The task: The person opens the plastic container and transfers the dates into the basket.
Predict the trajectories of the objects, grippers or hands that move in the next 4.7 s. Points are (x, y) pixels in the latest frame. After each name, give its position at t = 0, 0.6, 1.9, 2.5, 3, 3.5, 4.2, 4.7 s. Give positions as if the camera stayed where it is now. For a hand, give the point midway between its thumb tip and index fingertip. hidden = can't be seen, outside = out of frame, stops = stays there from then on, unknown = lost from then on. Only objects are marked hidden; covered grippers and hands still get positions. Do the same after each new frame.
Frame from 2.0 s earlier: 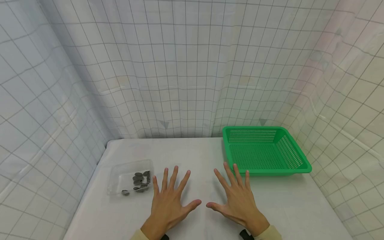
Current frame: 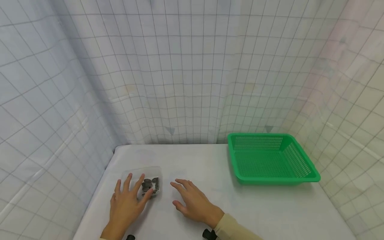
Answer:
clear plastic clamshell container: (141, 183) (158, 188) (190, 186) stops
left hand: (143, 182) (158, 188) (189, 191) (199, 195) (204, 201) (203, 199) (202, 194) (204, 195)
right hand: (166, 192) (171, 192) (203, 193) (204, 195) (204, 195) (203, 197) (203, 198) (203, 192)

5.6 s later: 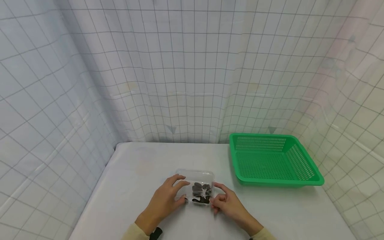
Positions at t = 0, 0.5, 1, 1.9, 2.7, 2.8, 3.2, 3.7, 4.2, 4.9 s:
left hand: (182, 188) (179, 181) (172, 174) (176, 190) stops
right hand: (205, 191) (206, 191) (205, 192) (206, 193) (193, 186) (192, 188) (190, 193) (189, 197) stops

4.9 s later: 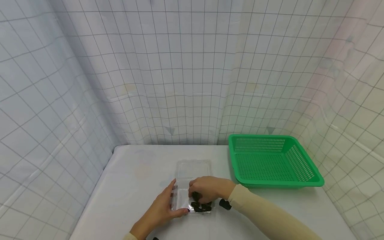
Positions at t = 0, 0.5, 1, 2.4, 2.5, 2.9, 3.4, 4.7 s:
dark brown date: (196, 197) (196, 192) (200, 183) (241, 149) (241, 149) (241, 150) (238, 163) (238, 163)
right hand: (189, 200) (189, 194) (193, 185) (233, 151) (233, 151) (234, 151) (233, 150) (196, 189)

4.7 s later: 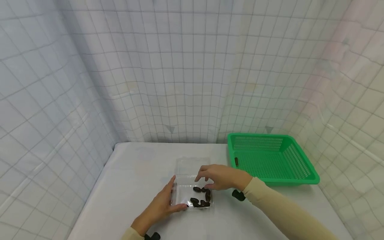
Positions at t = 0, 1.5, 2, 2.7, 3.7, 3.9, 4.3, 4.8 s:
dark brown date: (197, 189) (197, 191) (197, 189) (212, 173) (237, 150) (238, 149) (240, 151) (240, 172)
right hand: (195, 185) (191, 196) (191, 193) (207, 174) (231, 152) (231, 151) (233, 153) (235, 154)

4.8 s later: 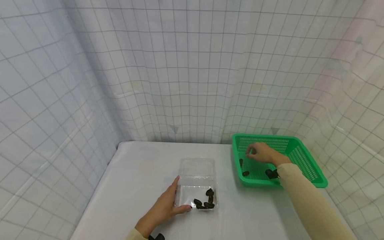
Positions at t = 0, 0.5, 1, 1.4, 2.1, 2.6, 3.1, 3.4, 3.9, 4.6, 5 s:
right hand: (239, 155) (234, 154) (220, 162) (206, 176) (194, 193) (193, 200) (191, 201) (190, 201) (191, 201) (190, 198) (191, 201)

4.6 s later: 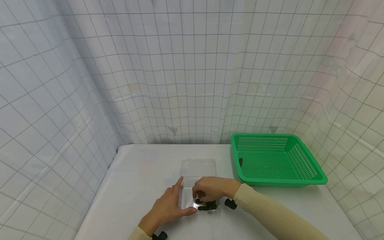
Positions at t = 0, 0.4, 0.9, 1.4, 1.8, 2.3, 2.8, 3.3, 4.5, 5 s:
dark brown date: (198, 201) (198, 203) (197, 200) (200, 190) (212, 178) (234, 162) (244, 154) (244, 153) (258, 169) (258, 169)
right hand: (192, 200) (193, 203) (191, 201) (194, 190) (206, 179) (227, 164) (236, 156) (238, 155) (233, 154) (220, 161)

